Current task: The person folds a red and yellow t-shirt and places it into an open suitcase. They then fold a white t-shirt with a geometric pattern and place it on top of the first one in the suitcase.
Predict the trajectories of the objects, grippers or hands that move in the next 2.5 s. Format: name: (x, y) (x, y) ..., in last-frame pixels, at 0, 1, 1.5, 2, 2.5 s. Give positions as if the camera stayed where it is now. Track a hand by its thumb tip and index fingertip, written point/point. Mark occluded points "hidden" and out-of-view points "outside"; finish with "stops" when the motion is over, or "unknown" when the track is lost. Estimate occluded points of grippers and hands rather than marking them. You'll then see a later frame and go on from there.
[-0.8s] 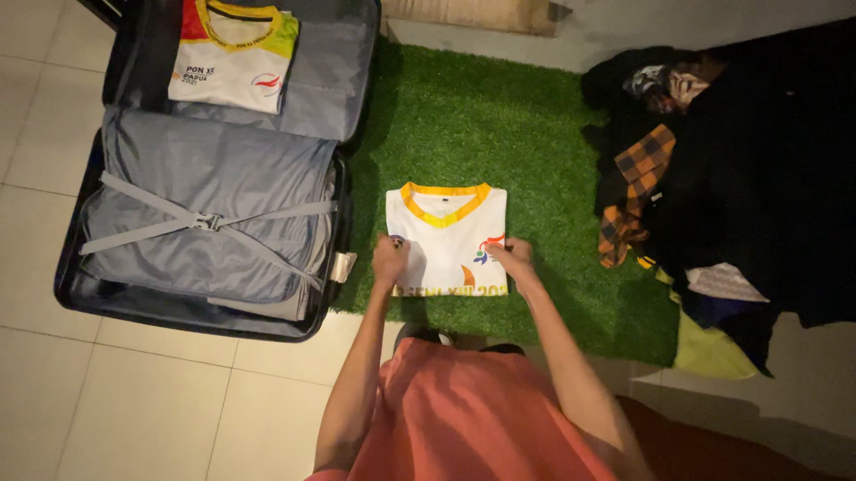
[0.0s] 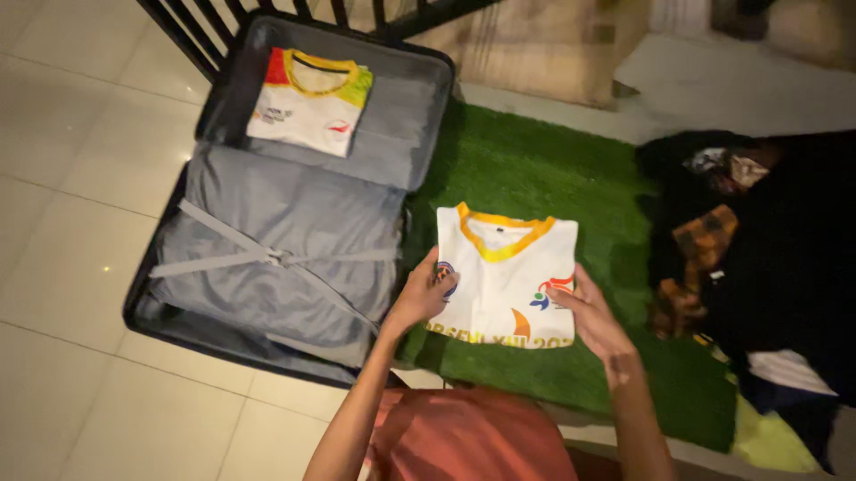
folded white t-shirt with yellow V-neck: (504, 278) (302, 135) (328, 91) (334, 102) (333, 100)
left hand: (456, 275)/(447, 250) (264, 130)/(265, 107) (291, 89)/(284, 66) (286, 128)/(272, 79) (295, 112)/(286, 83)
right hand: (548, 290)/(556, 260) (332, 140)/(353, 119) (355, 99)/(376, 83) (378, 139)/(397, 111) (375, 124)/(388, 101)

